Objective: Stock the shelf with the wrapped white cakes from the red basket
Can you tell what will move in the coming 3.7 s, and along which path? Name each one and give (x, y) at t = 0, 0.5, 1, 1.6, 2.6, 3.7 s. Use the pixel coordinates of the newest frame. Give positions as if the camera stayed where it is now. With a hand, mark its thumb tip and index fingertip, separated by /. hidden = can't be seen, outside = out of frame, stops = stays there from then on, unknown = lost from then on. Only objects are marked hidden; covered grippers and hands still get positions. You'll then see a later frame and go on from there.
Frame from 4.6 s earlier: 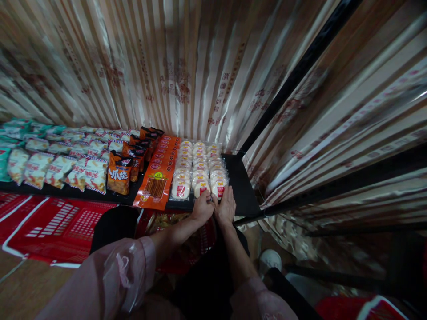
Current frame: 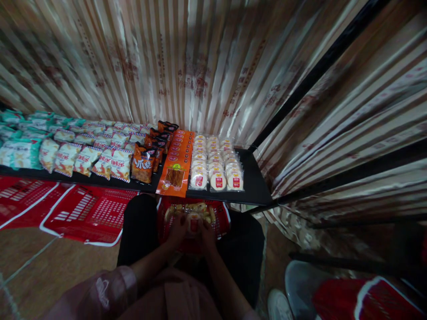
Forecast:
wrapped white cake with red label: (193, 223) (203, 217) (216, 203) (220, 188) (217, 184) (216, 181)
left hand: (186, 220)/(189, 217) (195, 215)/(198, 210) (207, 202)/(209, 195) (213, 188)/(214, 183) (205, 183)/(206, 178) (205, 185)/(207, 179)
right hand: (198, 219)/(197, 219) (209, 214)/(206, 214) (222, 202)/(225, 198) (222, 193)/(230, 185) (215, 190)/(223, 179) (212, 187)/(223, 178)

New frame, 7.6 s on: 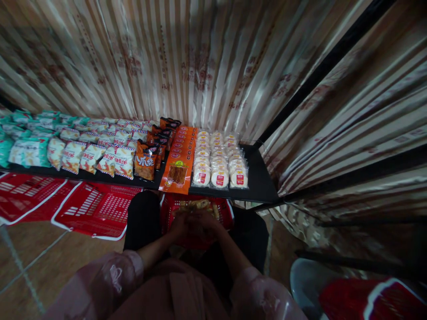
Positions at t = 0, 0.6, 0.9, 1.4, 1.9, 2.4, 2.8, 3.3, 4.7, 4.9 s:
wrapped white cake with red label: hidden (196, 214) (197, 211) (201, 207) (202, 196) (201, 187) (201, 185) (202, 183) (202, 179) (202, 180)
right hand: (192, 220)/(189, 220) (196, 215)/(198, 217) (200, 212)/(201, 209) (205, 210)/(205, 206) (206, 197)/(206, 195) (205, 187)/(206, 188) (207, 185)/(207, 185) (212, 184)/(214, 177) (215, 184)/(218, 175) (217, 184)/(219, 175)

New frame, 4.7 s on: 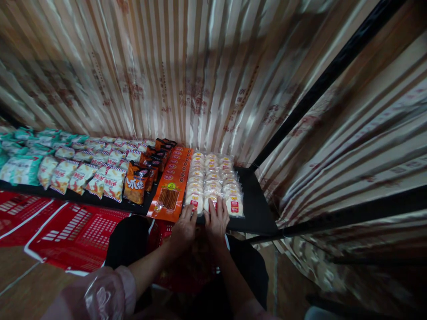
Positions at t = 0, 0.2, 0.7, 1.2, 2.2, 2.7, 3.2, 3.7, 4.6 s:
left hand: (194, 222)/(197, 211) (194, 222)/(197, 212) (196, 223)/(198, 212) (203, 220)/(207, 207) (208, 214)/(209, 201) (194, 178)/(196, 173) (193, 154)/(193, 154) (195, 151)/(194, 153) unknown
right hand: (207, 211)/(210, 201) (208, 211)/(211, 201) (208, 211)/(208, 200) (227, 205)/(232, 195) (229, 202)/(236, 192) (227, 179)/(224, 172) (213, 154)/(208, 156) (207, 151)/(205, 153) (205, 152)/(203, 152)

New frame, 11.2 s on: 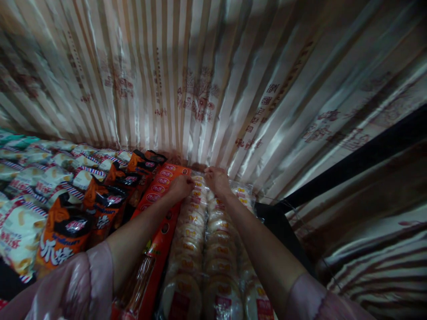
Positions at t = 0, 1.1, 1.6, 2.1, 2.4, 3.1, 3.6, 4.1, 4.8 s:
wrapped white cake with red label: (197, 189) (197, 189) (198, 190) (197, 191) (197, 191) (196, 194) (195, 194) (195, 196) (194, 203)
left hand: (192, 186)/(194, 185) (192, 186)/(194, 185) (192, 186)/(193, 185) (192, 186)/(194, 186) (192, 186)/(193, 186) (191, 183)/(193, 184) (184, 185)/(183, 190) (185, 198)/(186, 198) (186, 190)/(187, 192)
right hand: (208, 174)/(205, 174) (206, 174)/(203, 174) (205, 178)/(204, 179) (204, 178)/(204, 181) (205, 178)/(204, 180) (203, 185)/(202, 187) (205, 185)/(204, 188) (204, 185)/(203, 187) (204, 195)/(203, 195)

